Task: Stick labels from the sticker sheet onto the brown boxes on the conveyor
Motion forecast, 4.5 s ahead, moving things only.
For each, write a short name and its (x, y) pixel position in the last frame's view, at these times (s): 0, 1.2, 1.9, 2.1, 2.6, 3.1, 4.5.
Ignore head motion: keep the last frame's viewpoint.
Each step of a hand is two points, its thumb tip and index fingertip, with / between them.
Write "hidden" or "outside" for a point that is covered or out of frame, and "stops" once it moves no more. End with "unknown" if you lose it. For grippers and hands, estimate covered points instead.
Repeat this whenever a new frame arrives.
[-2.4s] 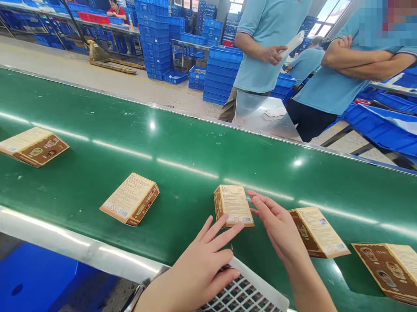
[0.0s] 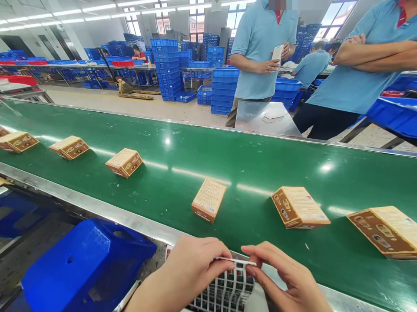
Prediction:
sticker sheet: (222, 286) (226, 258) (239, 263) (242, 265) (229, 258) (182, 242) (222, 247)
holographic sticker: hidden (248, 187) (261, 193) (270, 196) (274, 195) (274, 195) hidden
holographic sticker: hidden hidden hidden hidden (246, 231) hidden (229, 179)
left hand: (230, 262)/(230, 265) (234, 258)/(232, 258) (257, 266)/(251, 266) (265, 271)/(256, 266) (236, 248)/(235, 244) (183, 207)/(180, 210) (226, 241)/(223, 239)
right hand: (250, 267)/(241, 256) (254, 193)/(252, 189) (264, 196)/(265, 203) (273, 194)/(284, 190) (250, 236)/(241, 230) (256, 220)/(254, 212) (231, 173)/(236, 172)

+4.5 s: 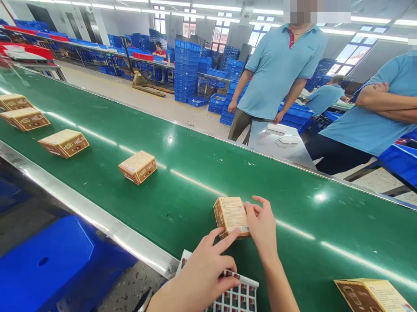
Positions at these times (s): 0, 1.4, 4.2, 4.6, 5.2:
sticker sheet: (229, 292) (189, 256) hidden (211, 282) (222, 292)
holographic sticker: (246, 208) (284, 235) hidden hidden hidden
left hand: (235, 285)/(232, 282) (181, 215)/(175, 220) unknown

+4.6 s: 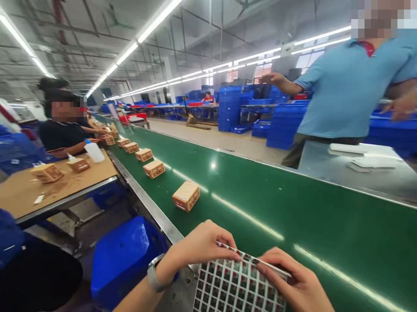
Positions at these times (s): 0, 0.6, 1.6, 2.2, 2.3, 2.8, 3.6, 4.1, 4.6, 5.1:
sticker sheet: (238, 284) (247, 295) (246, 296) (250, 295) (252, 299) (255, 311) outside outside outside outside
holographic sticker: hidden hidden hidden hidden hidden hidden (283, 287) (316, 286) (331, 263) (371, 287)
left hand: (247, 263)/(240, 262) (250, 265)/(243, 265) (246, 260)/(243, 265) (242, 258)/(242, 266) (243, 260)/(245, 267) (248, 274)/(252, 281) (263, 282)/(251, 296) outside outside outside

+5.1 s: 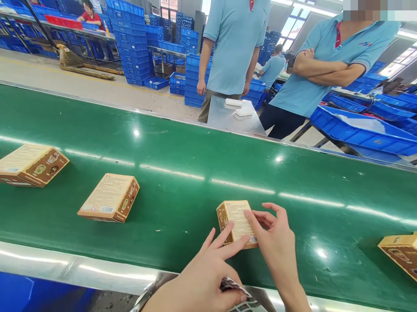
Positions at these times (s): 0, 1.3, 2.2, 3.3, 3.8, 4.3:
sticker sheet: (244, 297) (163, 295) (199, 292) (135, 285) (118, 281) (147, 267)
holographic sticker: (246, 213) (249, 242) (249, 242) hidden hidden hidden
holographic sticker: hidden (168, 196) (193, 206) (213, 224) (213, 224) hidden
holographic sticker: hidden hidden hidden (141, 277) (144, 187) (162, 187)
left hand: (243, 302)/(249, 310) (158, 278)/(163, 280) (192, 295)/(204, 295) (139, 251)/(131, 263) (143, 250)/(134, 256) (163, 256)/(148, 263)
right hand: (249, 209)/(258, 207) (180, 197)/(179, 197) (198, 203)/(206, 204) (174, 254)/(172, 258) (153, 182)/(158, 184) (169, 185)/(176, 187)

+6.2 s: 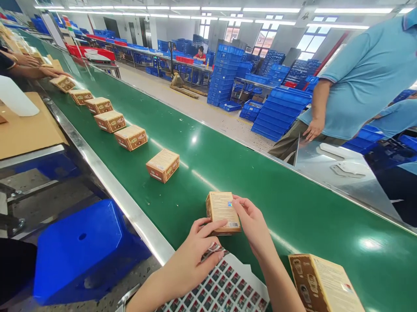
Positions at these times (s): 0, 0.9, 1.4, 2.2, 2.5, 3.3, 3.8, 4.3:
sticker sheet: (222, 288) (248, 309) outside (192, 276) (198, 279) (232, 295) outside (180, 270)
holographic sticker: (230, 205) (309, 272) (309, 272) (309, 272) (309, 272) (309, 272) hidden hidden
holographic sticker: hidden hidden hidden (213, 191) (218, 197) (241, 213) (241, 213) hidden
holographic sticker: hidden hidden hidden hidden hidden hidden (257, 299) (263, 237)
left hand: (223, 253)/(221, 264) (239, 268)/(232, 283) (236, 294)/(225, 300) (202, 240)/(201, 243) (210, 251)/(208, 257) (228, 271)/(222, 279) (260, 303)/outside (189, 216)/(190, 215)
right hand: (232, 197)/(230, 203) (271, 226)/(270, 222) (249, 282)/(239, 274) (216, 188)/(215, 191) (221, 194)/(219, 197) (256, 210)/(258, 210) (273, 308)/(262, 300) (280, 247)/(261, 234)

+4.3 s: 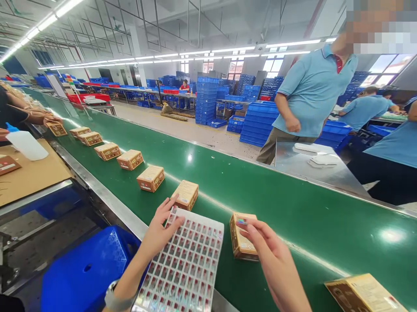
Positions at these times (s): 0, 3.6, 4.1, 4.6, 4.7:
sticker sheet: (182, 264) (300, 264) (288, 285) (248, 291) (241, 292)
holographic sticker: hidden hidden (289, 255) (291, 247) (282, 239)
left hand: (186, 218)/(187, 220) (290, 244)/(288, 260) (298, 270)/(281, 277) unknown

